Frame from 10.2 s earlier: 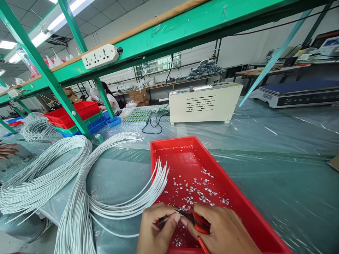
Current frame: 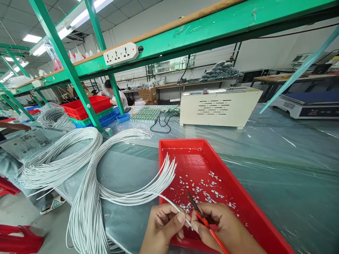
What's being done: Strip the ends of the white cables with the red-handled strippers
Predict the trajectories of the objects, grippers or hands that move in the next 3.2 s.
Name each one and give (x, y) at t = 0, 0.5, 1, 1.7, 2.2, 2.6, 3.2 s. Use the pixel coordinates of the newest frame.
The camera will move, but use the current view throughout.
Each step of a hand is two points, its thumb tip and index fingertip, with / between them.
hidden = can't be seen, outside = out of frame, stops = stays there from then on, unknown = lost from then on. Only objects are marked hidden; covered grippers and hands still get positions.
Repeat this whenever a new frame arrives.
red-handled strippers: (204, 222) (211, 210) (208, 218) (209, 222) (211, 216) (212, 213) (210, 213)
white cable: (157, 194) (156, 191) (162, 190) (184, 203) (185, 204) (139, 206) (136, 212)
left hand: (186, 212)/(194, 224) (178, 209)/(183, 221) (180, 194)/(183, 198) (182, 208)/(187, 205) (181, 209)/(189, 205) (183, 211)/(190, 208) (186, 209)/(192, 215)
right hand: (194, 227)/(197, 234) (201, 207)/(202, 213) (200, 205)/(192, 200) (199, 209)/(193, 211) (188, 210)/(189, 206) (189, 210)/(191, 207) (194, 201)/(191, 204)

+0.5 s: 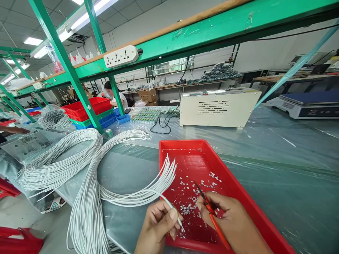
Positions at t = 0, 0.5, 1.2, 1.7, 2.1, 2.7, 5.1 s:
red-handled strippers: (211, 211) (208, 218) (209, 223) (211, 216) (211, 213) (210, 214) hidden
white cable: (156, 192) (162, 191) (184, 204) (186, 205) (140, 207) (136, 213) (137, 178)
left hand: (178, 209)/(183, 221) (180, 195)/(183, 199) (182, 208)/(188, 205) (181, 210)/(189, 205) (184, 212)/(190, 209) (186, 210)/(193, 216) (161, 196)/(167, 208)
right hand: (201, 208)/(202, 214) (200, 205)/(192, 200) (199, 210)/(193, 212) (189, 211)/(190, 207) (189, 211)/(191, 208) (194, 202)/(191, 204) unknown

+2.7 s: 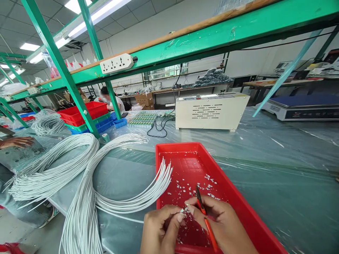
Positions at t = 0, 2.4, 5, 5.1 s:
white cable: (132, 219) (134, 183) (143, 203) (144, 200)
left hand: (182, 214)/(188, 220) (156, 200)/(162, 212) (176, 216)/(177, 227) (176, 215)/(177, 228)

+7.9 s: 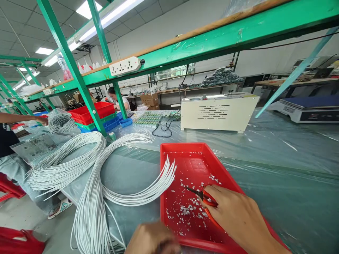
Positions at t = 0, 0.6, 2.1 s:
red-handled strippers: (206, 200) (204, 200) (196, 218)
white cable: hidden (138, 203) (132, 209)
right hand: (212, 195)/(210, 202) (202, 194)/(207, 203) (190, 208)/(199, 220)

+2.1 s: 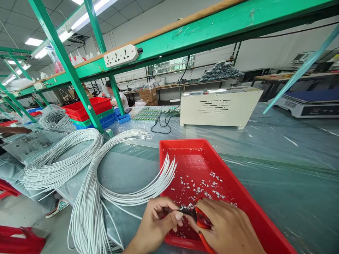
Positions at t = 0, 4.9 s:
white cable: (130, 213) (147, 196)
left hand: (183, 213)/(180, 216) (167, 211)/(175, 224)

